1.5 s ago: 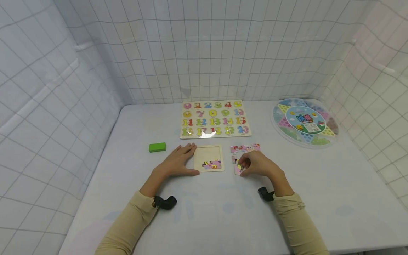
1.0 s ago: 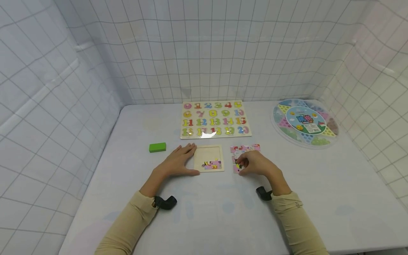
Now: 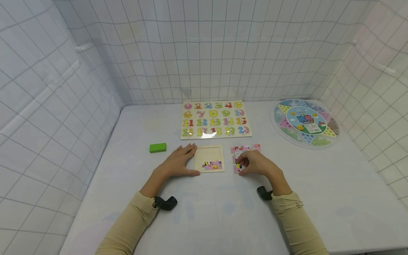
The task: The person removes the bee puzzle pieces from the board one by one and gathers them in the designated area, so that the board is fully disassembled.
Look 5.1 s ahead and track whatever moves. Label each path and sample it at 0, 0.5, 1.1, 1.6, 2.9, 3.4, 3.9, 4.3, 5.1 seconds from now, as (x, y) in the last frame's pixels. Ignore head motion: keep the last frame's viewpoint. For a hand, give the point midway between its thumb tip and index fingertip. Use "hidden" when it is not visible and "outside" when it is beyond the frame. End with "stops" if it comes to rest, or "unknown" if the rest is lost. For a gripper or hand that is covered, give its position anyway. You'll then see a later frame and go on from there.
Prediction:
pink edge puzzle piece with bee body and legs: (208, 165) (208, 165) (208, 166) (208, 166) (208, 166) (208, 166) (208, 165) (208, 166) (218, 166)
right hand: (231, 169) (220, 166) (204, 166) (201, 167) (202, 168) (202, 167) (202, 167) (202, 167) (212, 167)

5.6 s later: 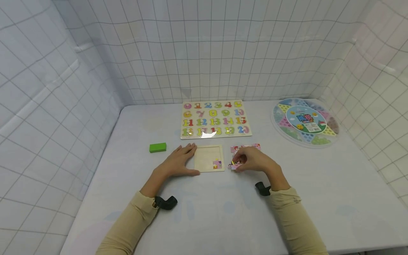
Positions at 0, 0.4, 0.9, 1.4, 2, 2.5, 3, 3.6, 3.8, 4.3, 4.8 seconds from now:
pink edge puzzle piece with bee body and legs: (234, 165) (246, 165) (250, 167) (248, 167) stops
right hand: (228, 167) (240, 168) (243, 169) (242, 169) (241, 169) (241, 169) (235, 166) (216, 164) (213, 164) stops

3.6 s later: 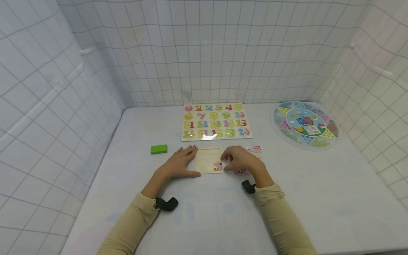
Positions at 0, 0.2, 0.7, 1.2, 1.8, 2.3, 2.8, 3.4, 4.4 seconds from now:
pink corner puzzle piece with orange and yellow patch: (218, 166) (218, 166) (218, 166) (217, 166) (217, 166) (219, 164) (220, 164) (228, 164) (258, 168)
right hand: (217, 165) (213, 166) (212, 166) (211, 167) (211, 167) (212, 165) (212, 165) (221, 165) (252, 170)

